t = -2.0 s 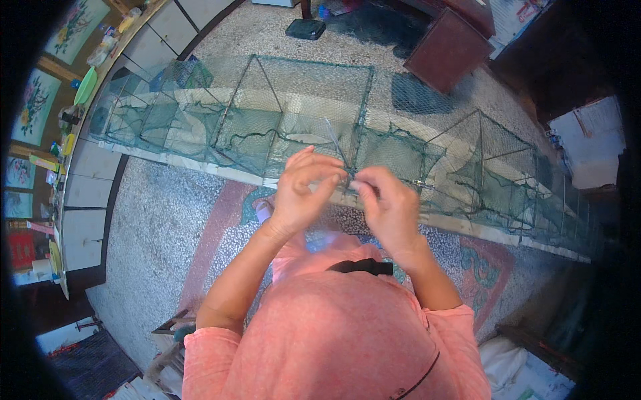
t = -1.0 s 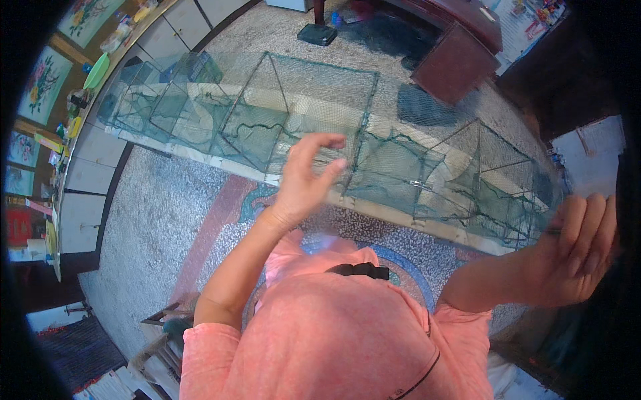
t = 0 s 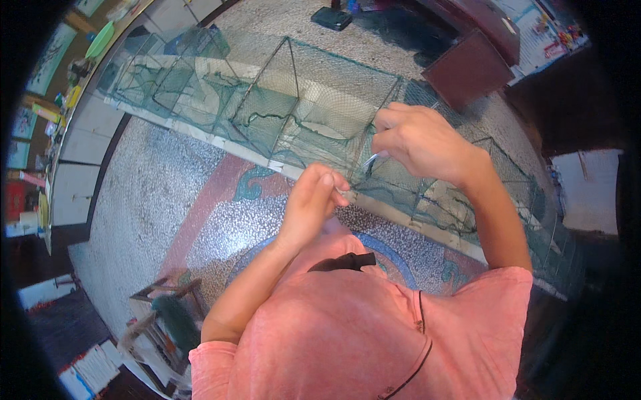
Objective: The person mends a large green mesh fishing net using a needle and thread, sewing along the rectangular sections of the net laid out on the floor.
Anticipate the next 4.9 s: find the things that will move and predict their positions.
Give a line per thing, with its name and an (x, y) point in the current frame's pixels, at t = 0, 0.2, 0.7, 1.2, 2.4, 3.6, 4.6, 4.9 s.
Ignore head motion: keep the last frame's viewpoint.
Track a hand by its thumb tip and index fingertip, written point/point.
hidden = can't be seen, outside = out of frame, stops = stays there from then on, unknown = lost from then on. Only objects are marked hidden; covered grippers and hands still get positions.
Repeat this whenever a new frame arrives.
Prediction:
metal netting needle with dark thread: (373, 161) (369, 158) (358, 171) hidden (354, 157) hidden (322, 181) (323, 181)
left hand: (329, 175)/(336, 183) (330, 182)/(338, 190) (325, 198)/(333, 203) (332, 201)/(333, 195) (317, 179)/(326, 186) (311, 162)/(319, 167) (294, 184)/(300, 188) (301, 185)/(304, 189)
right hand: (391, 153)/(385, 150) (384, 147)/(380, 145) (365, 166)/(353, 158) (350, 233)/(346, 232) (368, 150)/(365, 147) (416, 73)/(412, 69) (335, 174)/(324, 165) (331, 177)/(321, 171)

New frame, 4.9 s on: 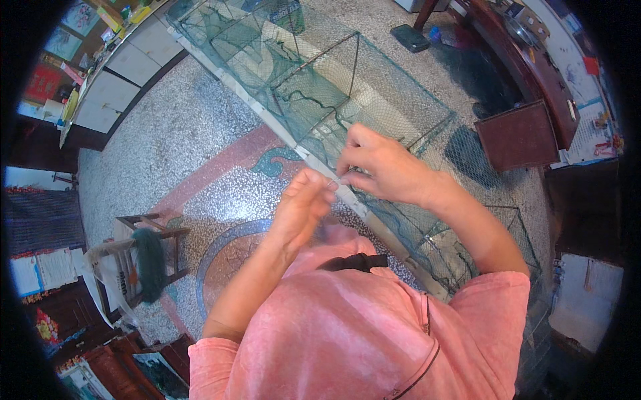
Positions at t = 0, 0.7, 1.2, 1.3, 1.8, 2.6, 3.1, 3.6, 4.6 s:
metal netting needle with dark thread: (340, 181) (440, 102) (363, 153) (360, 154) (326, 177) (342, 155) (351, 143) (318, 161) (347, 130)
left hand: (318, 177)/(319, 182) (320, 151)/(329, 157) (320, 163)/(326, 170) (318, 164)/(325, 171) (313, 170)/(316, 170) (301, 140)/(306, 147) (309, 156)/(314, 162) (296, 159)/(299, 162) (282, 135)/(291, 143)
right hand: (350, 180)/(343, 170) (413, 112)/(414, 106) (371, 152)/(369, 150) (369, 154)/(365, 152) (328, 174)/(329, 168) (406, 98)/(402, 90) (364, 142)/(360, 140) (331, 162)/(328, 153) (367, 127)/(365, 122)

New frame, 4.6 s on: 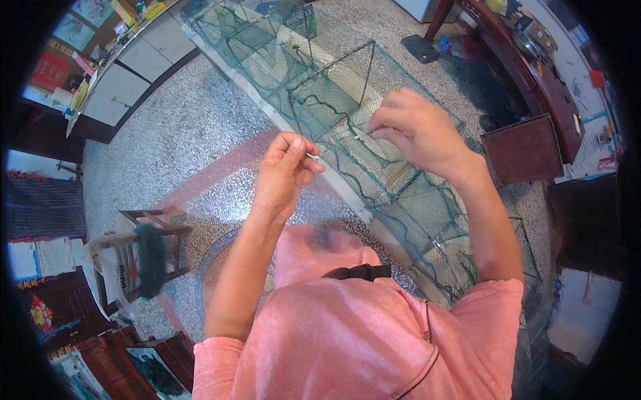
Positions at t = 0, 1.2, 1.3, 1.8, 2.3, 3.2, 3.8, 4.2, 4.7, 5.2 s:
metal netting needle with dark thread: (363, 135) (316, 142) (333, 123) (367, 89) (346, 115) (348, 131) (365, 128) (367, 128) (356, 117) (486, 128)
left hand: (298, 137)/(307, 145) (347, 166)/(340, 151) (343, 158)/(341, 153) (304, 149)/(305, 144) (323, 131)/(326, 137) (331, 137)/(327, 137) (326, 140)/(326, 137) (323, 139)/(324, 139) (330, 124)/(325, 133) (345, 128)/(350, 132)
right hand: (382, 134)/(381, 129) (296, 113)/(297, 108) outside (351, 92)/(352, 93) (332, 126)/(337, 134) (337, 137)/(339, 141) (350, 129)/(356, 133) (351, 128)/(356, 133) (342, 120)/(350, 116) (562, 147)/(560, 90)

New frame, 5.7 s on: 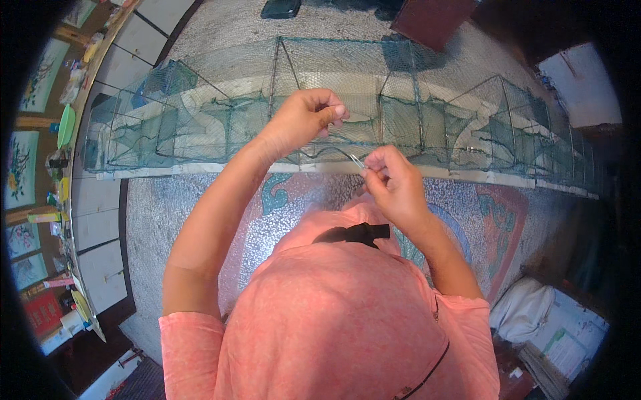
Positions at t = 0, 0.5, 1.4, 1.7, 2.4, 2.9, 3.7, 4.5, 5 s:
metal netting needle with dark thread: (361, 165) (343, 136) (366, 139) hidden hidden hidden hidden (393, 78) (387, 80)
left hand: (347, 109)/(344, 116) (342, 119)/(338, 127) (356, 159)/(356, 156) (345, 184)/(354, 171) outside (269, 396)/(310, 399) (268, 158)/(263, 160) (301, 168)/(302, 159) (334, 131)/(340, 122)
right hand: (369, 172)/(371, 163) (356, 151)/(360, 145) (363, 145)/(361, 147) (384, 125)/(387, 143) (420, 86)/(421, 109) (415, 75)/(424, 99) (408, 45)/(419, 65) (365, 80)/(380, 83) (360, 81)/(373, 85)

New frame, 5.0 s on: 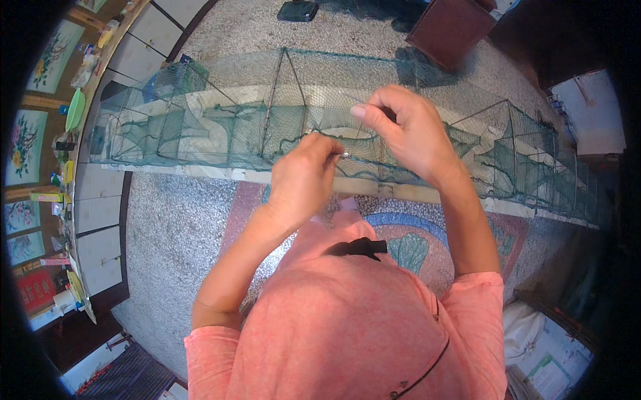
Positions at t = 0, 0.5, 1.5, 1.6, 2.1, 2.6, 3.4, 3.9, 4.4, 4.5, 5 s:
metal netting needle with dark thread: (389, 114) (389, 131) (497, 83) (506, 72) (365, 157) (350, 149) (347, 183) (347, 175) (345, 174) (358, 165) (358, 208)
left hand: (331, 158)/(337, 150) (338, 161)/(341, 156) (341, 173)/(342, 167) (341, 173)/(342, 167) (341, 172)/(344, 165) (342, 176)/(348, 168) (340, 160)/(336, 162) (339, 161)/(335, 164) (337, 166)/(335, 167) (340, 165)/(338, 164) (338, 174)/(348, 166)
right hand: (360, 114)/(374, 117) (358, 130)/(373, 133) (517, 81)/(487, 63) (526, 73)/(494, 51) outside (368, 30)/(326, 15) (353, 198)/(356, 195) (348, 182)/(358, 168) (351, 166)/(354, 161) (377, 148)/(379, 139) (275, 308)/(277, 309)

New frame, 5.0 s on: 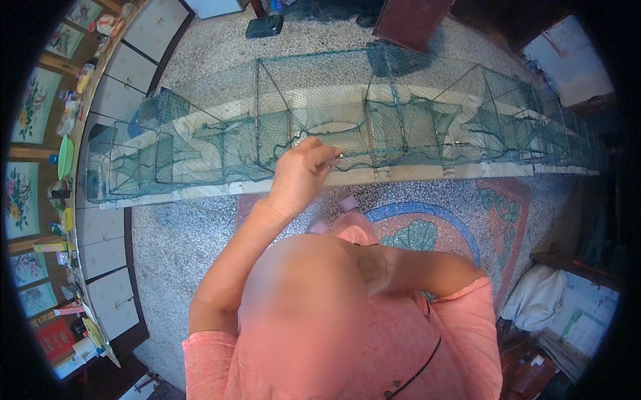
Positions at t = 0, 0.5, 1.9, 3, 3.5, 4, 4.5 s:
metal netting needle with dark thread: (352, 166) (368, 237) hidden (324, 168) (306, 153) outside outside
left hand: (330, 162)/(338, 152) (330, 171)/(345, 153) (284, 186)/(290, 187) (296, 186)/(304, 187) (322, 157)/(318, 155) (322, 150)/(324, 148) (311, 164)/(312, 159)
right hand: (292, 298)/(294, 297) (531, 239)/(452, 189) (358, 129)/(350, 127) (332, 170)/(326, 169) (305, 126)/(302, 127) unknown

